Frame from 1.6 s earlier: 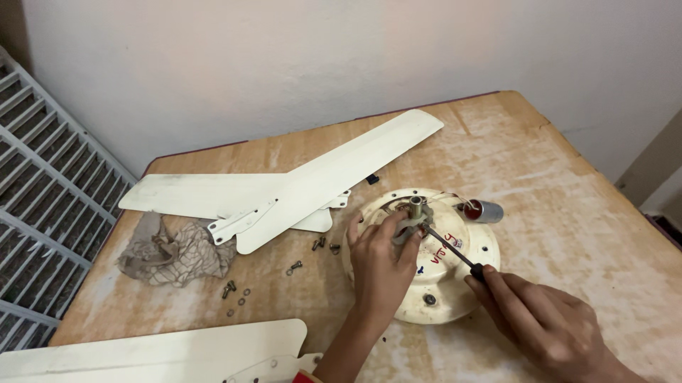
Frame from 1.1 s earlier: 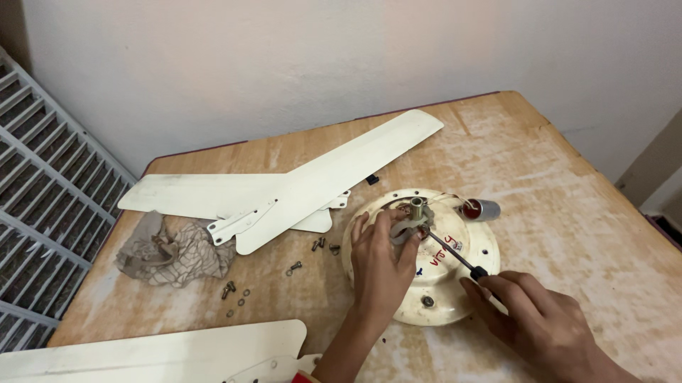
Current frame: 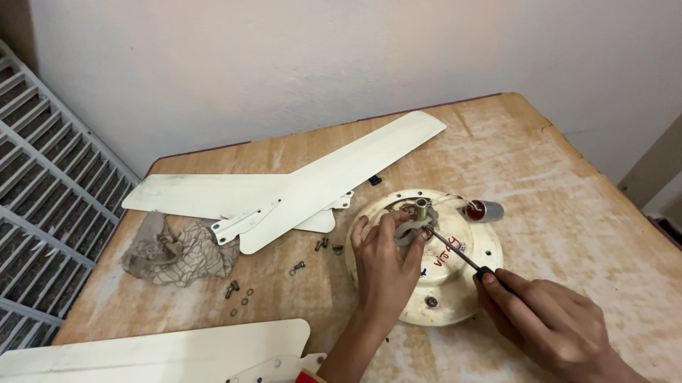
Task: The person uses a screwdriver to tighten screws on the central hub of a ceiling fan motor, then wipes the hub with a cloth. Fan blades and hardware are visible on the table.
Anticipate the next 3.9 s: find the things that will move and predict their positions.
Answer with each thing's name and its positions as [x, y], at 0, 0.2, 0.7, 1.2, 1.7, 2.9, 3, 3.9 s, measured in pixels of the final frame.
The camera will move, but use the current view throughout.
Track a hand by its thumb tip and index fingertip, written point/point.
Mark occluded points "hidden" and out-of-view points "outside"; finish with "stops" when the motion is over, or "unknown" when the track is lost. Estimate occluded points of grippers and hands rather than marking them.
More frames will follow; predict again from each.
right hand: [485, 292]/[489, 274] [486, 294]/[488, 275] [489, 299]/[484, 275] [492, 299]/[484, 278] [496, 305]/[481, 280] [493, 297]/[477, 275] [493, 293]/[477, 273] [481, 291]/[487, 267]

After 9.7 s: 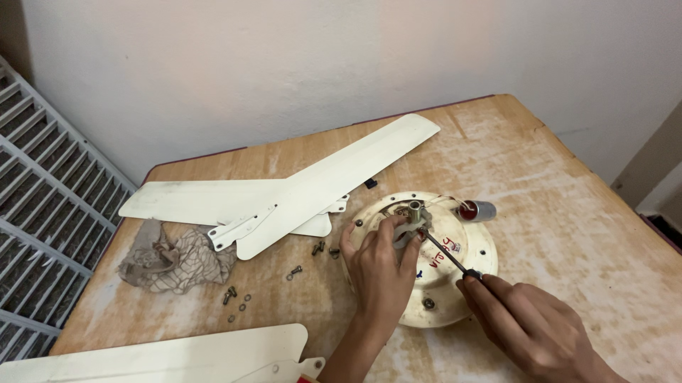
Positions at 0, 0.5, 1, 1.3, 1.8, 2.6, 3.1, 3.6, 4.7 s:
right hand: [477, 300]/[469, 278] [491, 297]/[477, 275] [485, 300]/[473, 276] [477, 305]/[474, 280] [481, 291]/[485, 273] [476, 290]/[487, 269] [476, 295]/[485, 269] [475, 285]/[487, 264] [484, 291]/[481, 266]

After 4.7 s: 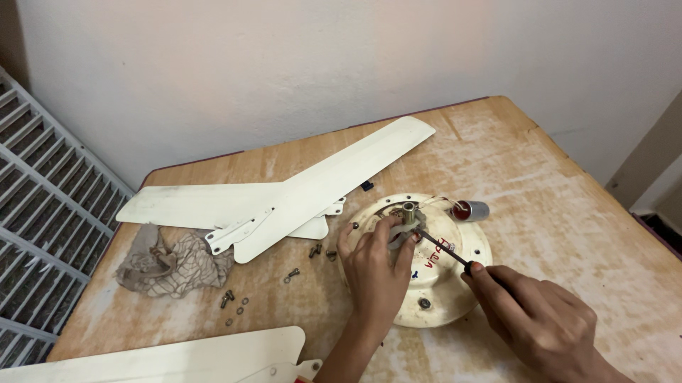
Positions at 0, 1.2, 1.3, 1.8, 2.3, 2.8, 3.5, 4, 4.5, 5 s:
black-handled screwdriver: [470, 268] [472, 272] [472, 272] [468, 272] [467, 276] [468, 277] [464, 279] [460, 279] [464, 278] [470, 276]
right hand: [478, 292]/[475, 268] [472, 287]/[481, 272] [474, 287]/[482, 274] [473, 289]/[478, 275] [464, 285]/[479, 278] [465, 285]/[480, 278] [459, 290]/[474, 285] [457, 286]/[472, 278] [462, 284]/[478, 282] [463, 283]/[477, 279]

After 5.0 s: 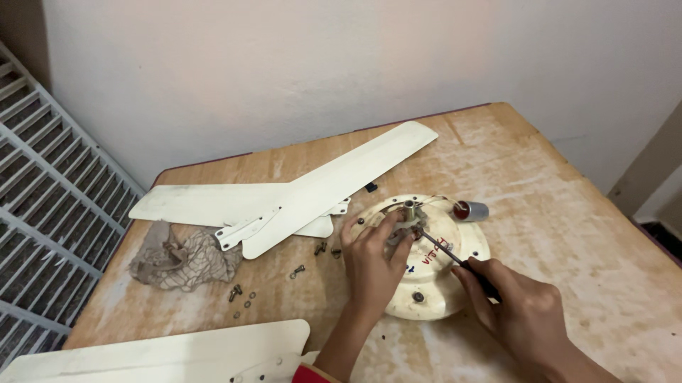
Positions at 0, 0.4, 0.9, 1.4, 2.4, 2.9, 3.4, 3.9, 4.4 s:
black-handled screwdriver: [466, 266] [531, 213] [518, 230] [511, 240] [498, 246] stops
crumpled beige patterned cloth: [185, 259] [185, 259] [185, 259] [185, 259] [142, 253] [268, 237] [334, 200] [276, 262] [329, 232]
left hand: [410, 234]/[398, 213] [414, 236]/[393, 212] [425, 244]/[410, 223] [322, 215]/[303, 214] [165, 252]/[141, 263] [258, 234]/[265, 201] [277, 232]/[323, 191] [267, 232]/[265, 225] [297, 249]/[308, 207]
right hand: [460, 275]/[473, 271] [523, 224]/[538, 209] [516, 239]/[523, 228] [477, 264]/[480, 242] [253, 302]/[254, 256] [281, 273]/[263, 198] [340, 205]/[334, 187] [294, 269]/[279, 259] [300, 227]/[291, 202]

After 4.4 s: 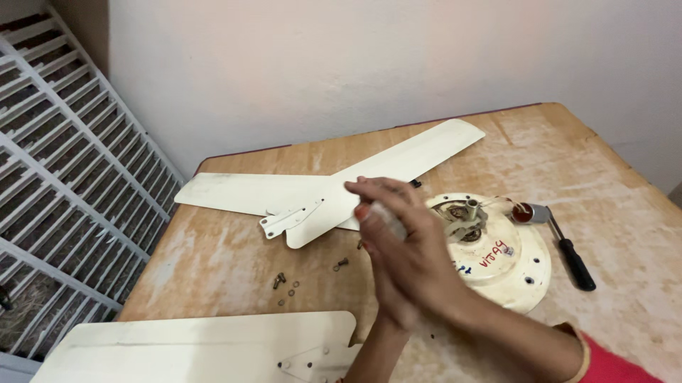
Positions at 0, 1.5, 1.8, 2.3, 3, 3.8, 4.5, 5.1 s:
crumpled beige patterned cloth: [386, 221] [524, 230] [503, 269] [515, 255] [434, 253] [511, 273] [467, 260] [430, 249]
left hand: [344, 239]/[359, 197] [466, 312]/[466, 267] [470, 319]/[469, 268] [473, 316]/[468, 261] [412, 285]/[406, 226] [441, 296]/[408, 229] [426, 300]/[384, 219] [413, 289]/[402, 223]
right hand: [361, 214]/[350, 189] [518, 239]/[521, 219] [494, 288]/[495, 272] [502, 274]/[512, 260] [434, 291]/[422, 255] [492, 319]/[493, 266] [401, 231]/[405, 213] [426, 281]/[422, 251]

